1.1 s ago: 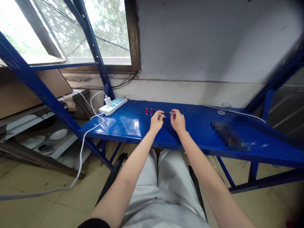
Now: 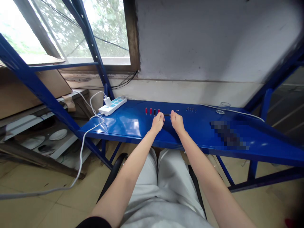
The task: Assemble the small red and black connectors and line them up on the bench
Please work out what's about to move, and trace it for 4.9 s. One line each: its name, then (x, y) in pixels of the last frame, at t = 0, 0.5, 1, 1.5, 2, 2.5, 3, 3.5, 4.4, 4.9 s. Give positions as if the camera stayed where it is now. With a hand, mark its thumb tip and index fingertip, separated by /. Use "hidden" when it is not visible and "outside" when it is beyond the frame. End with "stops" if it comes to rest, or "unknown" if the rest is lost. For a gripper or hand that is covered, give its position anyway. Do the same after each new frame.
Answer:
black connector: (166, 115) (165, 115) (164, 114) (164, 115) (163, 114) (159, 114) (163, 119) (172, 113) (176, 114) (175, 114)
clear plastic sleeve: hidden hidden hidden hidden hidden (164, 116) (165, 114) (171, 113) (179, 113) (178, 112)
left hand: (163, 114)/(164, 120) (162, 111)/(162, 120) (160, 111)/(161, 118) (160, 112)/(163, 115) (159, 112)/(161, 115) (154, 111)/(157, 115) (164, 114)/(163, 115) (162, 114)/(163, 116) (159, 115)/(161, 117) (154, 114)/(156, 116)
right hand: (172, 111)/(170, 119) (171, 111)/(170, 120) (170, 114)/(168, 116) (170, 113)/(168, 120) (168, 114)/(169, 116) (166, 117)/(167, 118) (164, 118)/(165, 119) (171, 115)/(171, 116) (177, 117)/(176, 116) (176, 117)/(177, 117)

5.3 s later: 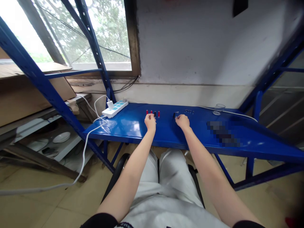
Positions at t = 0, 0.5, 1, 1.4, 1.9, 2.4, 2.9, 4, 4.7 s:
red connector: (159, 114) (159, 114) (163, 112) (164, 118) (165, 116) (164, 117) (160, 115) (162, 118) (173, 117)
left hand: (152, 115)/(154, 116) (153, 115)/(154, 116) (158, 113)/(158, 114) (163, 116)/(163, 115) (163, 116)/(163, 116) (161, 114)/(161, 119) (156, 112)/(157, 117) (162, 114)/(162, 117) (158, 115)/(159, 116)
right hand: (175, 119)/(176, 119) (158, 118)/(160, 117) (162, 115)/(163, 114) (165, 118)/(163, 118) (170, 114)/(167, 117) (167, 114)/(167, 120) (169, 114)/(168, 119) (161, 120)/(161, 121) (171, 119)/(172, 121)

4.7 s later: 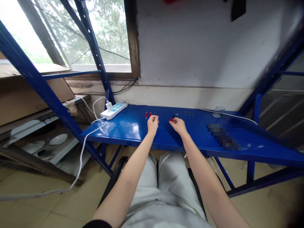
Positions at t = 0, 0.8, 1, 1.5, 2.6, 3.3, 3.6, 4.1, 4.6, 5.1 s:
black connector: (154, 114) (154, 114) (154, 114) (154, 114) hidden (157, 113) (165, 118) (165, 119) (164, 118) (162, 118)
right hand: (170, 122)/(172, 123) (173, 121)/(174, 122) (177, 122)/(177, 122) (175, 121)/(177, 123) (182, 117)/(181, 116) (181, 116)/(180, 116) (170, 118)/(170, 117) (169, 119)/(169, 121) stops

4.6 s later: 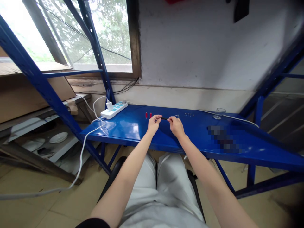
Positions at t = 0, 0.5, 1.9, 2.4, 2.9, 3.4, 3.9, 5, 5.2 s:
black connector: (164, 118) (162, 118) (157, 117) (163, 122) (168, 123) (173, 122) stops
clear plastic sleeve: hidden (166, 119) (163, 119) (185, 116) (177, 121) stops
left hand: (161, 119)/(162, 116) (158, 118)/(159, 115) (160, 116)/(159, 118) (166, 124)/(165, 124) (172, 125)/(171, 125) (174, 123)/(173, 124) (174, 124)/(172, 125) (154, 118)/(152, 111) (152, 117)/(153, 114)
right hand: (168, 120)/(168, 120) (168, 120)/(168, 119) (166, 122)/(165, 121) (185, 118)/(185, 118) (177, 124)/(178, 126) (177, 124)/(178, 126) (177, 124)/(178, 126) (181, 119)/(182, 118) (180, 119)/(182, 119)

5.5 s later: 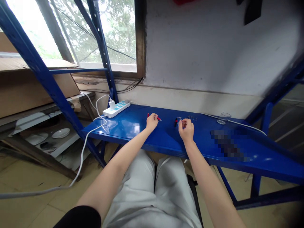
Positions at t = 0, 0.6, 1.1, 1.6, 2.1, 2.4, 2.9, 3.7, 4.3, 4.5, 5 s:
red connector: (158, 118) (165, 122) (164, 121) (164, 121) (162, 119) (164, 123) (174, 126) stops
red connector: (148, 115) (148, 115) (148, 115) (148, 115) (148, 115) (148, 115) (148, 115) (148, 115) (152, 117) (153, 118) (156, 119)
clear plastic sleeve: hidden hidden hidden hidden (167, 121) (180, 119) (180, 126) stops
left hand: (157, 116)/(158, 117) (164, 121)/(165, 120) (162, 120)/(163, 119) (165, 122)/(165, 121) (162, 118)/(161, 119) (167, 124)/(166, 124) (176, 128)/(175, 128) (174, 126)/(169, 125) (152, 113)/(150, 109) (151, 115)/(151, 115) (156, 116)/(157, 119)
right hand: (180, 122)/(180, 122) (169, 124)/(169, 124) (168, 125)/(167, 122) (169, 125)/(167, 123) (171, 124)/(169, 122) (182, 122)/(181, 121) (181, 128)/(181, 129) (178, 128)/(182, 129) (166, 118)/(164, 116) (160, 119)/(159, 117) (160, 120)/(160, 120)

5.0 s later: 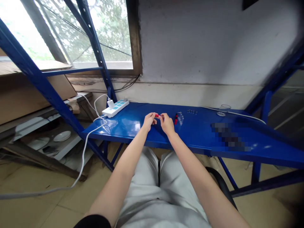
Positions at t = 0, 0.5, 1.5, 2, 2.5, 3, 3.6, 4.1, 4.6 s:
red connector: (157, 116) (158, 117) (154, 115) (158, 120) (159, 121) (157, 119) (157, 119) (155, 116) (150, 114)
left hand: (156, 112)/(158, 115) (157, 113)/(158, 116) (156, 115)/(155, 116) (160, 122)/(158, 123) (155, 118)/(155, 114) (157, 119)/(159, 116) (158, 120)/(159, 118) (157, 116)/(158, 115) (148, 112)/(148, 113)
right hand: (160, 117)/(160, 116) (161, 116)/(161, 118) (164, 118)/(163, 118) (163, 121)/(163, 121) (163, 121)/(165, 117) (163, 122)/(165, 119) (161, 122)/(163, 122) (163, 122)/(162, 122) (163, 119)/(163, 115)

